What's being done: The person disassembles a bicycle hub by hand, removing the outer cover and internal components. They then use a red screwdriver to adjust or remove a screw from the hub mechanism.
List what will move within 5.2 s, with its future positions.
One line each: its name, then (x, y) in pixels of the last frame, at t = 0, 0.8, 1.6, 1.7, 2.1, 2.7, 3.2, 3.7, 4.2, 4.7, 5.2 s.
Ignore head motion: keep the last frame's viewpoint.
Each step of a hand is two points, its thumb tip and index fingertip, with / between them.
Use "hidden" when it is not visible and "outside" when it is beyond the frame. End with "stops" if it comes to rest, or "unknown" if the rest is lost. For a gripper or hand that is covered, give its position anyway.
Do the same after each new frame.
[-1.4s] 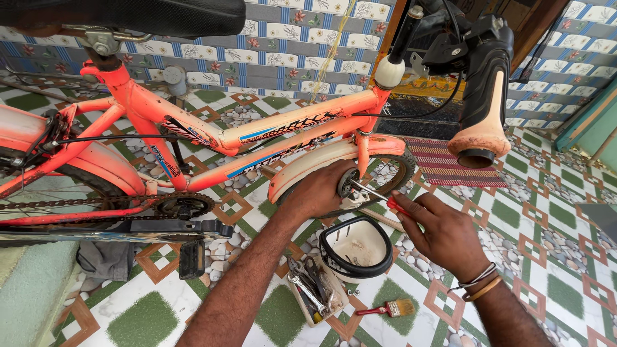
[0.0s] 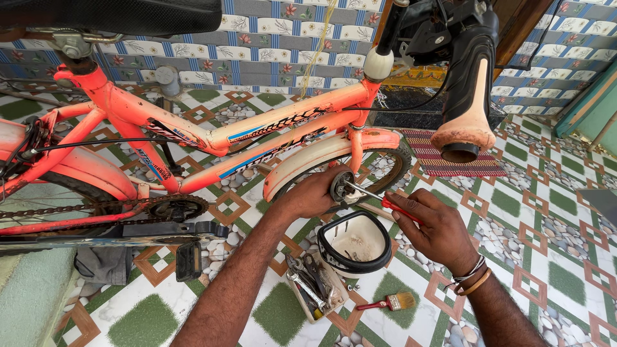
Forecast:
red-handled screwdriver: (384, 200) (385, 203) (383, 207) (383, 207) (382, 210) (382, 210) (383, 210) (391, 205) stops
left hand: (347, 194)/(350, 180) (344, 201)/(349, 179) (345, 199)/(348, 180) (344, 200)/(350, 178) (344, 199)/(349, 174) (342, 191)/(347, 172) (344, 190)/(350, 170) (352, 192)/(357, 168) (355, 191)/(366, 171) (357, 191)/(367, 174) (356, 192)/(365, 176)
right hand: (396, 217)/(389, 193) (399, 221)/(389, 200) (392, 222)/(387, 199) (392, 223)/(387, 200) (391, 226)/(386, 203) (389, 228)/(385, 205) (391, 222)/(389, 201) (400, 217)/(396, 197) (401, 216)/(400, 192) (405, 215)/(403, 192) (406, 217)/(403, 193)

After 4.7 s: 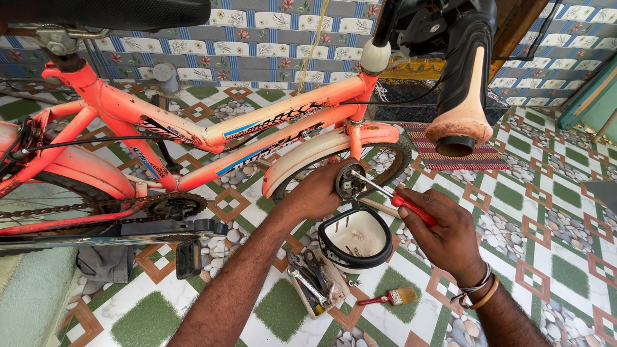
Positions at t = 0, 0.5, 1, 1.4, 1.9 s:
left hand: (354, 188)/(364, 170) (353, 188)/(362, 172) (346, 189)/(358, 168) (340, 192)/(355, 171) (342, 194)/(354, 172)

